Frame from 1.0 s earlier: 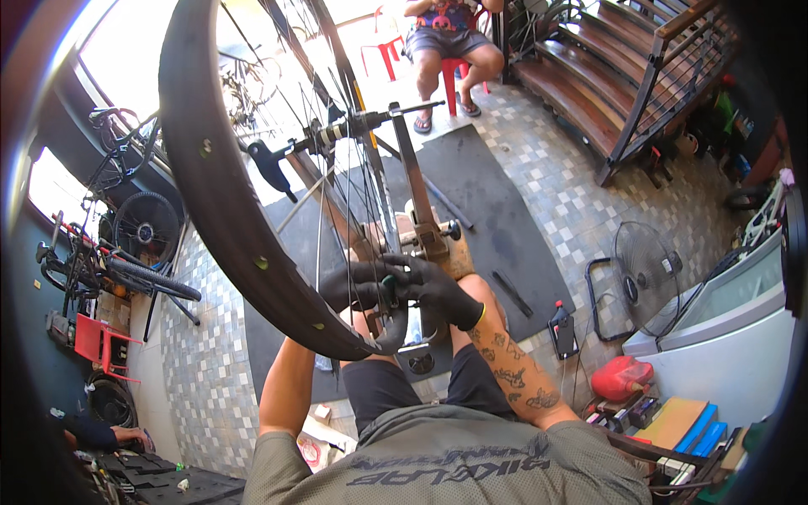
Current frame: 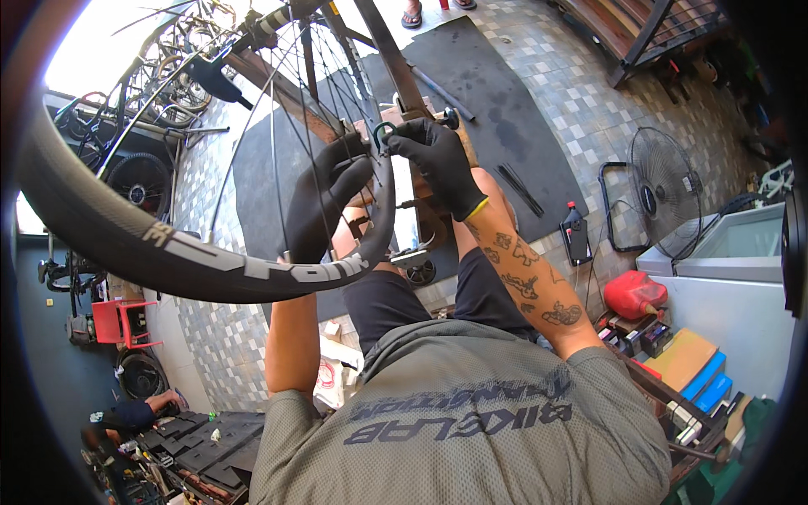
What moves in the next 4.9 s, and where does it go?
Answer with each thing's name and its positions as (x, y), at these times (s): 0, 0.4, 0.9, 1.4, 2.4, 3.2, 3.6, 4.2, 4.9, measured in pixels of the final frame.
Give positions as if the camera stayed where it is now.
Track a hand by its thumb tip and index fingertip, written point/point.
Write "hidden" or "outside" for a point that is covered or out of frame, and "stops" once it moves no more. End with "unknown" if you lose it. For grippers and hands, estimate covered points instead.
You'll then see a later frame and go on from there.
black spoked bicycle wheel: (215, 268) (217, 279) (218, 304) (217, 296) (214, 279) (219, 294) (218, 296) (215, 284) (211, 272)
small green spoke wrench: (383, 135) (368, 180) (371, 176) (368, 183) (368, 188) (374, 179) (373, 170) (366, 179) (368, 184)
left hand: (359, 165)/(357, 144) (366, 145)/(367, 130) (362, 143)/(356, 131) (366, 180)/(382, 171) (359, 183)/(384, 170) (375, 155)/(363, 165) (324, 150)/(355, 125) (328, 149)/(356, 124) (351, 173)/(363, 171)
right hand: (392, 144)/(391, 137) (380, 186)/(381, 178) (378, 182)/(368, 155) (377, 191)/(361, 159) (377, 194)/(361, 166) (385, 177)/(377, 163) (386, 183)/(385, 171) (380, 191)/(376, 180) (377, 187)/(366, 165)

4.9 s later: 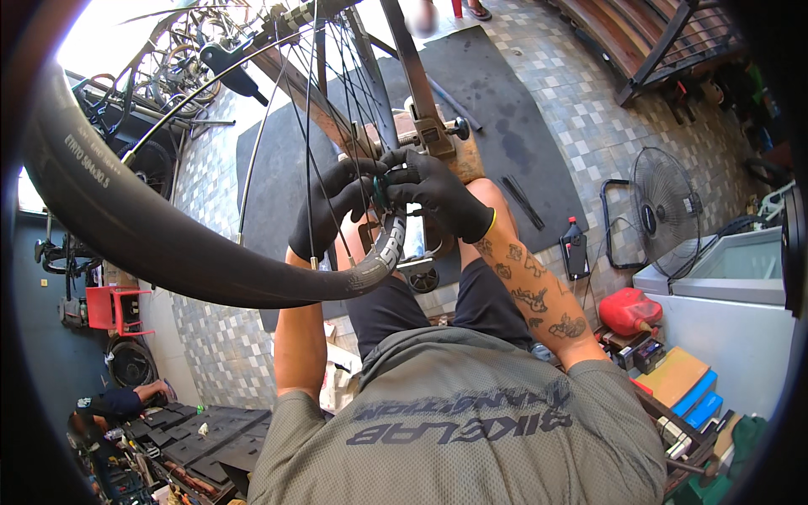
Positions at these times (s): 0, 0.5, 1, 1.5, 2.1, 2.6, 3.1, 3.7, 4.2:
black spoked bicycle wheel: (215, 268) (213, 271) (216, 255) (214, 276) (214, 278) (218, 275) (220, 296) (219, 278) (213, 267)
small green spoke wrench: (379, 189) (382, 182) (379, 191) (382, 184) (384, 178) (401, 155) (381, 177) (381, 181) (381, 175)
left hand: (364, 177)/(375, 175) (387, 182)/(389, 179) (385, 191)/(399, 182) (385, 194)/(390, 183) (368, 163)/(369, 165) (379, 150)/(386, 137) (382, 145)/(385, 128) (380, 151)/(379, 134) (369, 168)/(374, 166)
right hand: (388, 193)/(378, 170) (394, 208)/(377, 159) (389, 203)/(369, 164) (400, 205)/(374, 163) (392, 194)/(384, 160) (411, 164)/(415, 137) (390, 185)/(391, 155) (392, 185)/(387, 157) (386, 183)/(372, 162)

